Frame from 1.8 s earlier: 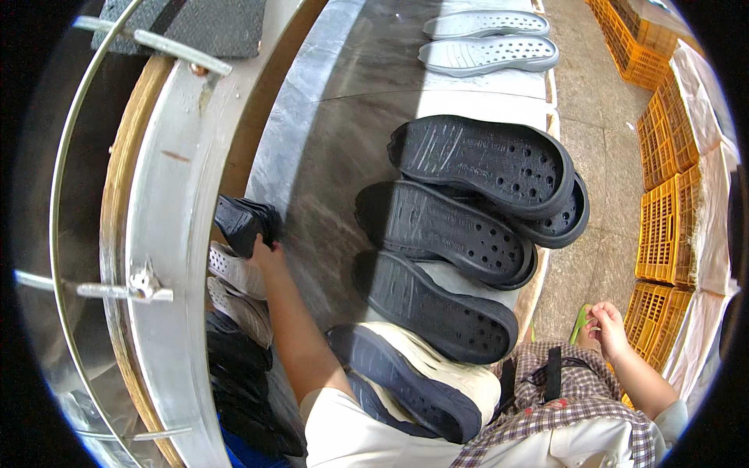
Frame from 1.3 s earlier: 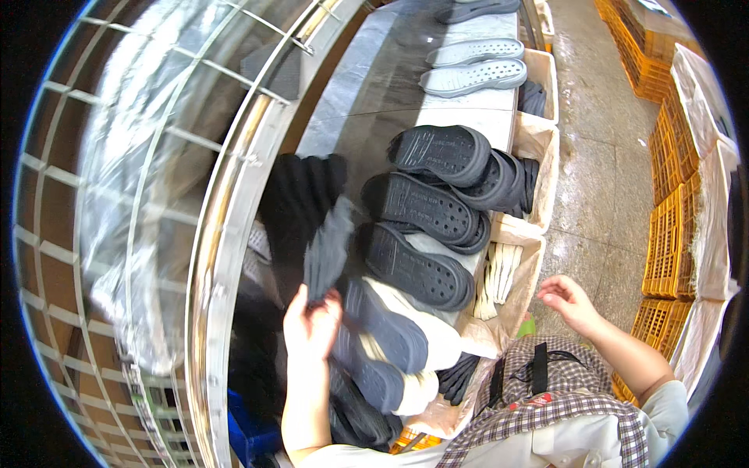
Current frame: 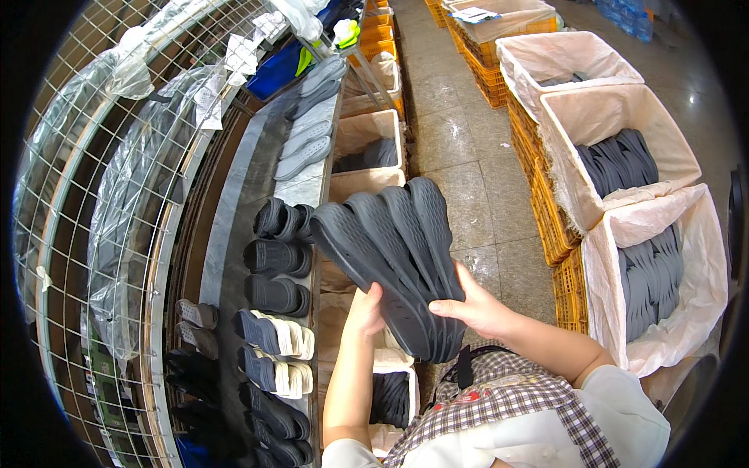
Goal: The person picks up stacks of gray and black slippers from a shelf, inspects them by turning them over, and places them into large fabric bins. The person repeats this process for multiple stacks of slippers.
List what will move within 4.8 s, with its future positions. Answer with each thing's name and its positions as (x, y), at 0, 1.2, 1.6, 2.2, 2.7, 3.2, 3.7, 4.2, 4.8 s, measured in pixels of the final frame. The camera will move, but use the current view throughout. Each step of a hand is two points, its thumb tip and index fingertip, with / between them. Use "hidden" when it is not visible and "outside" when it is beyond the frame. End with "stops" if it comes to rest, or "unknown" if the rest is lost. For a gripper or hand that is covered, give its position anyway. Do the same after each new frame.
stack of black slipper soles: (396, 263) (402, 285) (417, 286) (441, 285) (455, 285) (469, 284) (482, 283) (518, 306) (539, 419)
single black slipper sole: (272, 292) (272, 292) (272, 292) (272, 292) (272, 292) (272, 294) (298, 263) (530, 315) (531, 419)
left hand: (374, 285)/(395, 263) (403, 294)/(394, 272) (412, 289)/(403, 264) (401, 280)/(377, 250) (330, 279)/(300, 263) (280, 298)/(270, 292) (328, 336)/(305, 319) (486, 397)/(515, 380) (570, 375)/(592, 352)
right hand: (432, 305)/(435, 257) (459, 288)/(443, 279) (465, 284)/(451, 261) (468, 245)/(422, 262) unknown

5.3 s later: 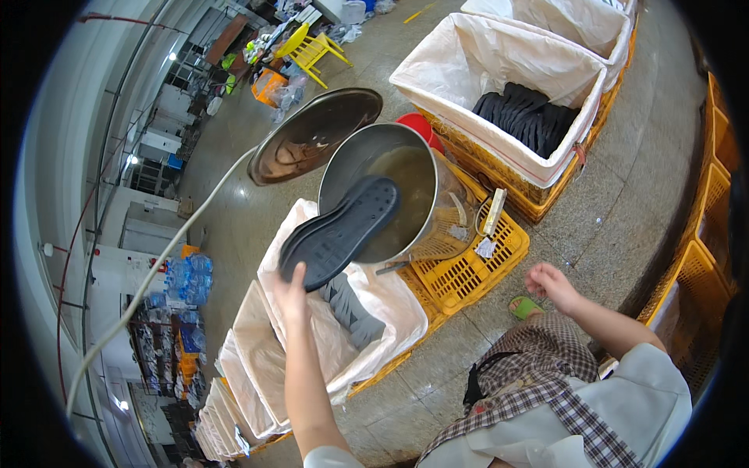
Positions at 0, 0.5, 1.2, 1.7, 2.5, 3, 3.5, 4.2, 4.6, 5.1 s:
stack of black slipper soles: (336, 228) (389, 219) (372, 206) (309, 206) (295, 365) outside outside outside outside outside
single black slipper sole: (343, 235) hidden hidden hidden (282, 385) outside hidden hidden hidden hidden
left hand: (303, 265)/(286, 260) (373, 219)/(358, 203) (347, 229)/(337, 206) (283, 259)/(264, 234) (315, 410)/(322, 410) outside outside outside outside outside
right hand: (532, 273)/(529, 277) (556, 275)/(554, 278) (554, 275)/(554, 277) (537, 267)/(537, 268) (489, 289)/(490, 289) (447, 365)/(449, 362) (433, 424)/(434, 421) (382, 466)/(389, 466) outside outside

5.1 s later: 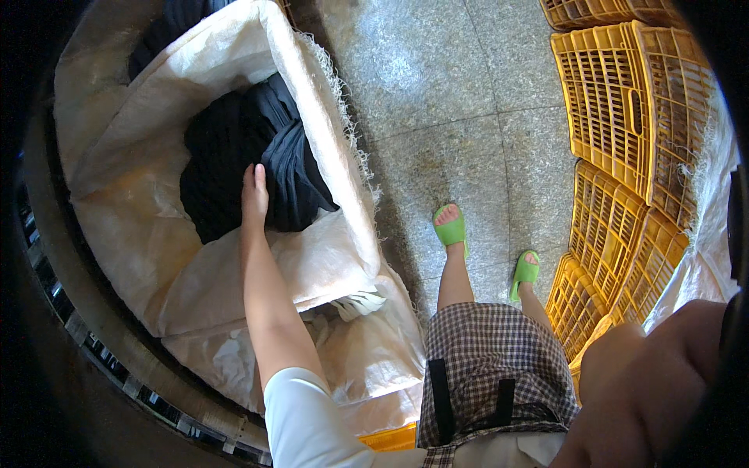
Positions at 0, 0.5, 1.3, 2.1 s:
stack of black slipper soles: (295, 173) (280, 167) (291, 179) (326, 209)
left hand: (262, 165)/(251, 164) (288, 188)/(246, 168) (303, 197)/(275, 183) (364, 262)/(324, 244)
right hand: (712, 282)/(683, 342) (676, 269)/(654, 309) (688, 241)/(664, 289) unknown

